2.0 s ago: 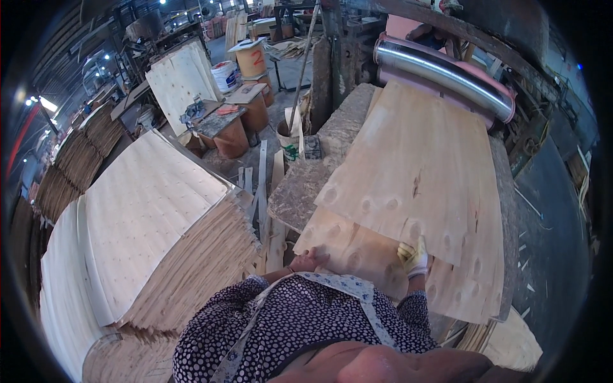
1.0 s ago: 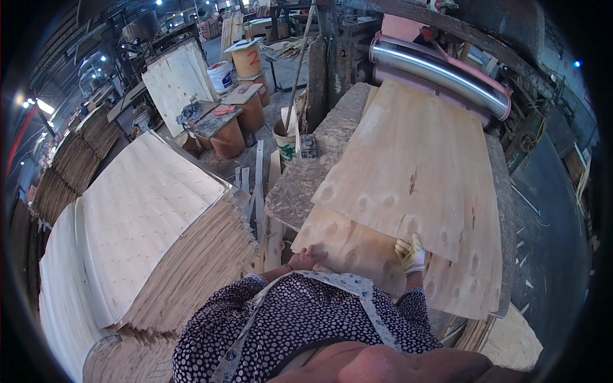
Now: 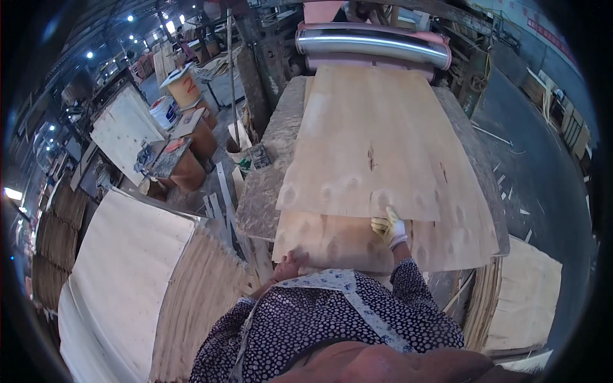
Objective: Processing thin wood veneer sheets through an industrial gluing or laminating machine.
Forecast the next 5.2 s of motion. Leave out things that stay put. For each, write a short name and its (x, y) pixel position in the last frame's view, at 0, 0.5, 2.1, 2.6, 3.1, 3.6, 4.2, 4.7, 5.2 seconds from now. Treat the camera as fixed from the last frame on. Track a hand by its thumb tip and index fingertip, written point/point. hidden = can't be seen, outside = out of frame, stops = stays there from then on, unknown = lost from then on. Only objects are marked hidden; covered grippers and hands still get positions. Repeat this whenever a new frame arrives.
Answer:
thin wood veneer sheet with dark split: (367, 139) (373, 138) (373, 138) (373, 136) (371, 132) (377, 114) (363, 83) stops
thin wood veneer sheet with bark streaks: (457, 179) (457, 179) (457, 179) (457, 179) (457, 179) (457, 179) (373, 173) (351, 171) (380, 141)
right hand: (389, 208)/(379, 212) (390, 207)/(379, 213) (389, 208)/(378, 212) (390, 208)/(377, 214) (390, 205)/(375, 214) (392, 172)/(384, 175) (383, 210)/(375, 207) (373, 269)/(351, 272) (387, 207)/(382, 221)

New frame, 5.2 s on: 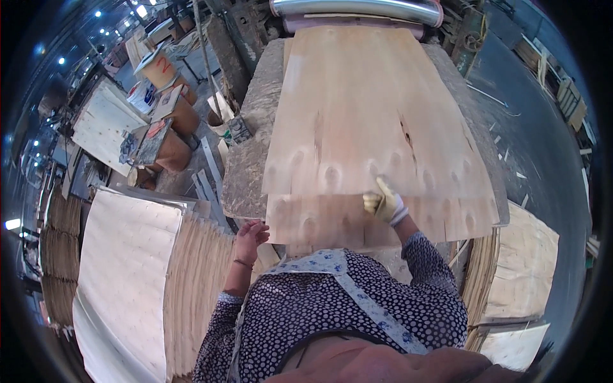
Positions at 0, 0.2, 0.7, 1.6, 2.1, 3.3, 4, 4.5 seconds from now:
thin wood veneer sheet with bark streaks: (369, 107) (362, 82) (364, 56) (364, 56) hidden hidden hidden hidden
thin wood veneer sheet: (364, 222) (364, 222) (368, 153) (354, 130) (352, 83) (345, 38) hidden hidden
thin wood veneer sheet: hidden hidden hidden hidden (367, 194) (356, 149) (361, 84) (363, 62)
thin wood veneer sheet: hidden hidden hidden hidden hidden hidden (366, 196) (375, 161)
left hand: (257, 224)/(259, 222) (265, 226)/(267, 224) (273, 235)/(266, 229) (251, 215)/(252, 217) (276, 238)/(276, 232) (286, 229)/(281, 218) (300, 248)/(293, 238) (292, 243)/(287, 234)
right hand: (381, 179)/(376, 194) (380, 144)/(370, 153) (380, 161)/(367, 161) (382, 211)/(359, 226) (378, 137)/(365, 143) (390, 238)/(368, 245) (363, 139)/(353, 148) (377, 167)/(362, 166)

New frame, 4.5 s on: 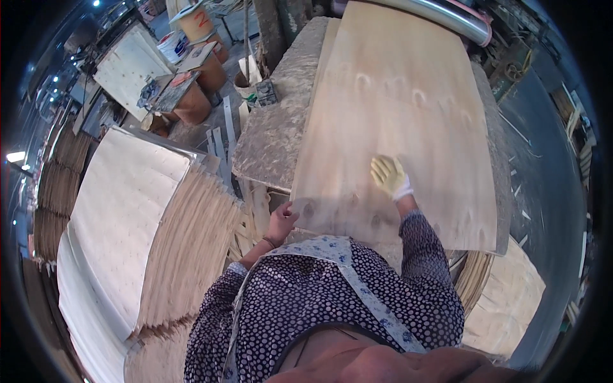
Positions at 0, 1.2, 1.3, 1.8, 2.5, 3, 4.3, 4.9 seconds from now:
thin wood veneer sheet: (397, 153) (398, 88) (395, 79) (400, 57) (400, 57) (400, 57) hidden hidden
thin wood veneer sheet with cracks: hidden (368, 196) (368, 196) (368, 196) (374, 136) (393, 95) (233, 15) (233, 15)
left hand: (296, 215)/(293, 205) (283, 211)/(284, 206) (283, 213)/(283, 209) (296, 222)/(294, 211) (290, 204)/(293, 197) (275, 207)/(276, 200) (285, 227)/(287, 225) (374, 207)/(374, 207)
right hand: (398, 161)/(382, 156) (378, 155)/(364, 162) (378, 137)/(365, 144) (393, 130)/(376, 129) (381, 236)/(357, 242) (373, 162)/(355, 170) (386, 196)/(361, 184) (439, 233)/(434, 219)

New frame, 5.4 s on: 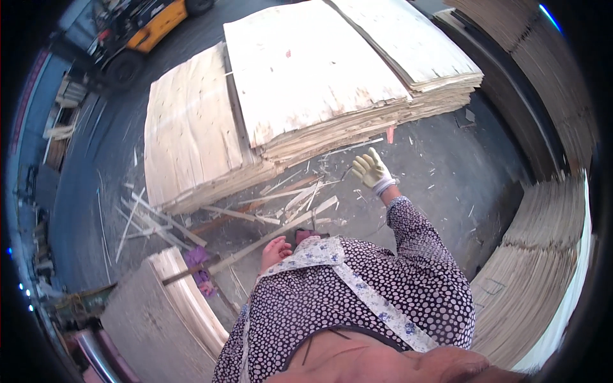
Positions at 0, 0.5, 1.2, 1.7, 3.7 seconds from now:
left hand: (279, 239)/(281, 236) (509, 200)/(506, 200) (528, 226)/(525, 225) (522, 234)/(518, 234) (434, 297)/(435, 296)
right hand: (376, 160)/(367, 150) (521, 252)/(520, 247) (523, 207)/(523, 198) (523, 229)/(523, 222) (465, 232)/(458, 226)

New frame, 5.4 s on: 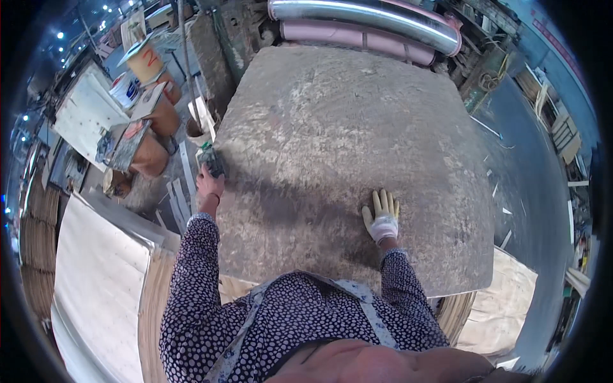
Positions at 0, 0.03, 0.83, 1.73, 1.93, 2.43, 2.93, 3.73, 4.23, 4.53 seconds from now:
left hand: (223, 175)/(204, 161) (224, 176)/(205, 163) (223, 162)/(208, 150) stops
right hand: (370, 209)/(381, 192) (369, 211)/(380, 193) (367, 196)/(379, 181) (365, 196)/(376, 181) unknown

